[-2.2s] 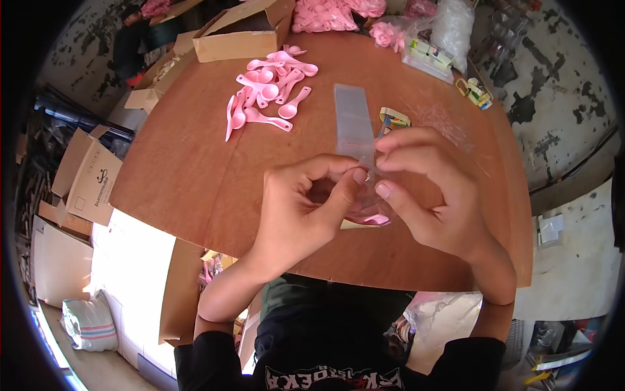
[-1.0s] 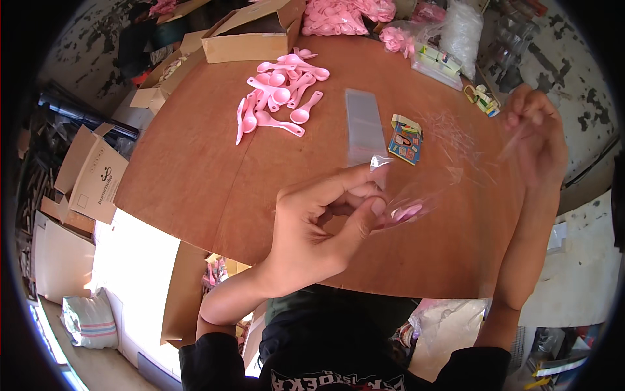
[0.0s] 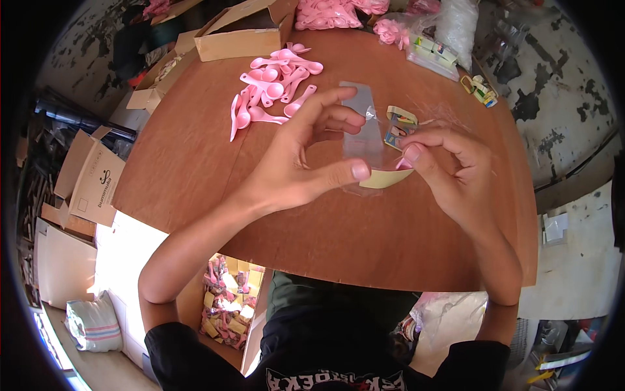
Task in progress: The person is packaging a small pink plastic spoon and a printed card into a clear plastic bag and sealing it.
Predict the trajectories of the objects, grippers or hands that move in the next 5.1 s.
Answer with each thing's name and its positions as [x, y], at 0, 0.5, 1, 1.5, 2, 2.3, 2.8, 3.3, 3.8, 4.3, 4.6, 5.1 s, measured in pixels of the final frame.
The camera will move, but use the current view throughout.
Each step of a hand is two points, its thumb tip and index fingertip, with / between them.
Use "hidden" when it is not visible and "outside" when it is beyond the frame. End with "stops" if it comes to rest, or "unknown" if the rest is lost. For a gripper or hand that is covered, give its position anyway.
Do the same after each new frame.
clear bag packed with pink spoon and card: [385, 170] [367, 192] [362, 199] [361, 201] [360, 203] [360, 203] [360, 201] [343, 232] hidden hidden hidden hidden
left hand: [366, 172]/[349, 90] [373, 183]/[367, 151] [349, 170]/[355, 163] [336, 174]/[352, 166] [332, 176]/[351, 174] [331, 177]/[351, 175] [350, 189]/[353, 171] [338, 245]/[334, 230] [254, 304]/[247, 281] [342, 315]/[345, 298] [337, 319]/[341, 303] [330, 270]/[340, 254]
right hand: [407, 151]/[406, 148] [399, 167]/[389, 159] [387, 173]/[379, 167] [391, 177]/[382, 173] [393, 176]/[381, 176] [394, 178]/[382, 177] [378, 191]/[381, 175] [381, 214]/[376, 179] [370, 197]/[368, 183] [365, 190]/[368, 180] [375, 175]/[376, 171] [387, 153]/[386, 149]

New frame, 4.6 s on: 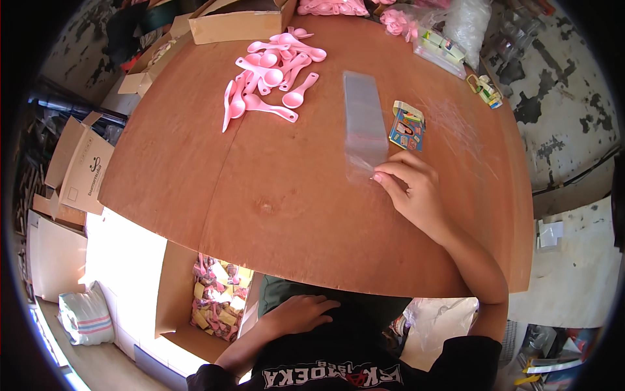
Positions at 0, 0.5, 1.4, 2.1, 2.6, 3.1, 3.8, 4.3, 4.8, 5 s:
clear plastic bag: [365, 137] [363, 143] [374, 155] [357, 157] [351, 160] [359, 191] [350, 205] [362, 195] [362, 210] [363, 213]
blue printed card with yellow back: [407, 131] [407, 131] [407, 131] [407, 131] [420, 121] [407, 130] [392, 155] [360, 188] [363, 205] [363, 208]
left hand: [331, 320]/[336, 303] [331, 281]/[342, 265] [342, 191]/[352, 163] [352, 134]/[356, 127] [354, 136]/[360, 135] [367, 163]/[373, 162] [373, 169]/[375, 168] [378, 174]/[383, 165] [386, 180]/[389, 160] [390, 177]/[395, 155]
right hand: [379, 175]/[380, 171] [393, 153]/[393, 149] [418, 168]/[421, 159] [409, 150]/[411, 132] [444, 130]/[444, 126] [460, 125]/[459, 120] [431, 137]/[431, 133] [398, 169]/[394, 157] [399, 189]/[384, 180] [404, 191]/[389, 179]

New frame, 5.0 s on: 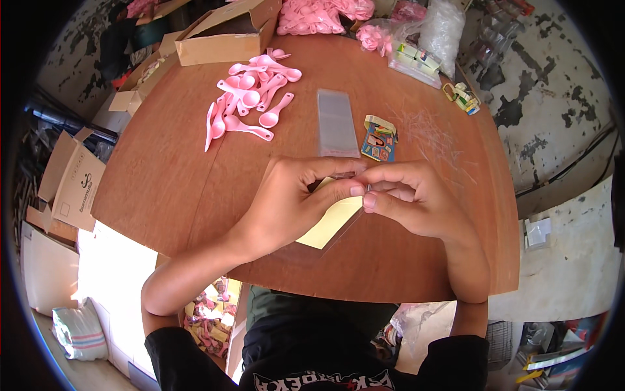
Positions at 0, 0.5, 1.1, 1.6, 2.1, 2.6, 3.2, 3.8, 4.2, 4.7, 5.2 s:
clear plastic bag: [330, 221] [334, 220] [324, 238] [283, 247] [238, 233] [230, 223] [257, 212] [306, 223] [298, 220] [358, 218] [369, 186]
blue printed card with yellow back: [329, 216] [322, 224] [316, 240] [273, 215] [212, 207] [198, 206] [230, 200] [269, 211] [265, 211] [310, 217] [368, 201]
pink plastic spoon: [275, 111] [275, 111] [275, 111] [275, 111] [275, 111] [276, 114] [344, 200] [334, 238] [332, 236] [372, 220] [374, 184]
left hand: [353, 186]/[359, 166] [376, 175]/[383, 163] [375, 188]/[383, 163] [235, 198]/[293, 189] [207, 205]/[220, 179] [202, 203]/[205, 183] [220, 184]/[232, 180] [267, 194]/[281, 187] [264, 192]/[279, 189] [273, 200]/[310, 190] [343, 197]/[332, 119]
right hand: [367, 198]/[354, 188] [368, 206]/[363, 202] [349, 205]/[346, 197] [315, 268]/[299, 255] [282, 236]/[271, 232] [292, 112]/[279, 104] [360, 212]/[349, 182] [359, 259]/[351, 239] [378, 251]/[365, 246] [421, 227]/[420, 214] [394, 171]/[389, 159]

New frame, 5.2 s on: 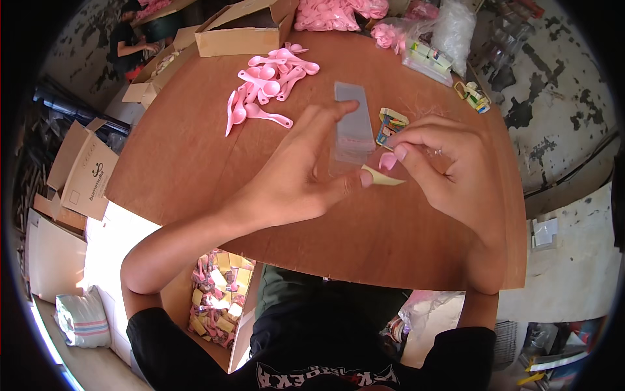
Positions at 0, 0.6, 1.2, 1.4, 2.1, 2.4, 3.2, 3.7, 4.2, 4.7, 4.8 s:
clear plastic bag: [383, 164] [347, 210] [365, 221] [371, 208] [357, 175] [372, 176] [349, 202] [340, 222] [341, 226] [326, 234] [319, 247]
blue printed card with yellow back: [382, 177] [328, 238] [346, 246] [351, 248] [352, 199] [372, 204] [346, 225] [338, 235] [336, 237] [325, 244] [317, 255]
pink plastic spoon: [388, 161] [341, 213] [360, 228] [355, 229] [357, 177] [375, 186] [352, 195] [341, 199] [341, 205] [328, 212] [320, 225]
thin clear adhesive backing strip: hidden hidden [373, 183] [414, 162] hidden hidden hidden hidden hidden hidden hidden
left hand: [359, 175]/[349, 104] [345, 178]/[356, 165] [347, 209]/[374, 176] [345, 205]/[359, 169] [332, 157]/[335, 140] [352, 188]/[321, 118] [339, 187]/[339, 169] [320, 195]/[326, 185] [313, 204]/[327, 201] [318, 236]/[314, 209] [306, 253]/[300, 227]
right hand: [406, 150]/[402, 141] [374, 168]/[373, 152] [393, 176]/[397, 170] [436, 158]/[435, 150] [378, 180]/[377, 144] [395, 166]/[397, 159] [365, 189]/[358, 178] [365, 194]/[356, 186] [369, 203]/[358, 198] [347, 232]/[342, 204] [349, 233]/[342, 202]

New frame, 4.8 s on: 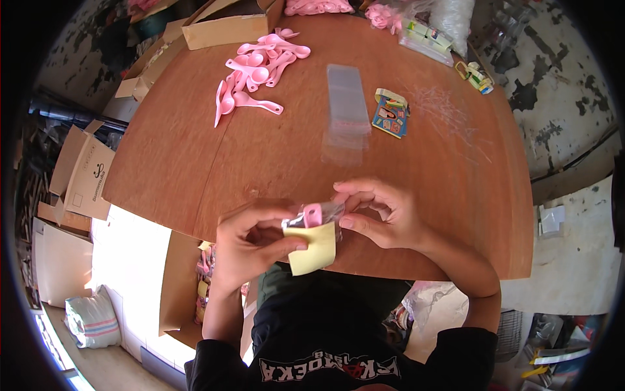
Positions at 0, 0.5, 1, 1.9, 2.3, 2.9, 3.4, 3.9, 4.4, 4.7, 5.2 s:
clear plastic bag: hidden hidden [346, 110] [348, 116] [349, 124] [340, 109] [340, 108] [344, 118] [337, 136] [338, 150] [330, 147]
blue printed card with yellow back: [390, 118] [390, 118] [390, 118] [390, 118] [390, 118] [387, 117] [400, 89] [376, 79] [350, 119] [344, 122] [321, 148]
left hand: [299, 246]/[291, 219] [217, 282]/[209, 263] [298, 257]/[290, 246] [308, 318]/[324, 307] [329, 131]/[342, 117] [322, 110]/[328, 106] [319, 105]/[324, 102] [328, 114]/[334, 111] [338, 124]/[342, 121] [345, 140]/[347, 135] [343, 132]/[349, 120]
right hand: [344, 224]/[336, 192] [361, 170]/[356, 157] [350, 154]/[352, 150] [355, 143]/[358, 141] [362, 140]/[362, 139] [389, 133]/[389, 121] [429, 91]/[431, 87] [416, 76]/[414, 72] [377, 105]/[377, 101] [372, 107]/[373, 100] [352, 146]/[347, 122]

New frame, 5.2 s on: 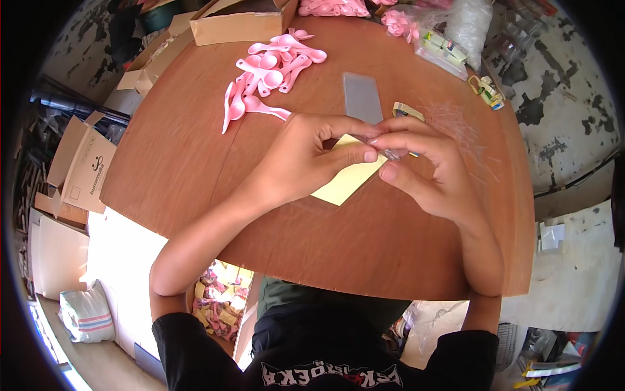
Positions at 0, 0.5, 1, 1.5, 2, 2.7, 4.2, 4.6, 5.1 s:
clear plastic bag: [353, 168] [369, 172] [394, 128] [254, 234] [251, 226] [283, 205] [383, 149] [400, 146] [387, 196]
blue printed card with yellow back: [348, 172] [357, 188] [351, 115] [216, 215] [206, 214] [252, 192] [371, 179] [375, 200] [383, 244]
pink plastic spoon: [267, 109] [267, 109] [267, 109] [267, 109] [267, 109] [363, 245] [391, 142] [407, 173] [400, 207]
left hand: [368, 153]/[374, 139] [386, 167]/[391, 143] [367, 235]/[335, 156] [209, 198]/[234, 174] [184, 198]/[211, 175] [216, 167]/[257, 159] [346, 177]/[334, 107] [394, 153]/[384, 88] [386, 178]/[392, 152]
right hand: [380, 172]/[375, 145] [392, 190]/[381, 159] [412, 158]/[405, 143] [323, 254]/[317, 250] [295, 118]/[297, 112] [411, 262]/[416, 268] [407, 118]/[405, 105] [411, 125]/[404, 113] [410, 155]/[412, 129]

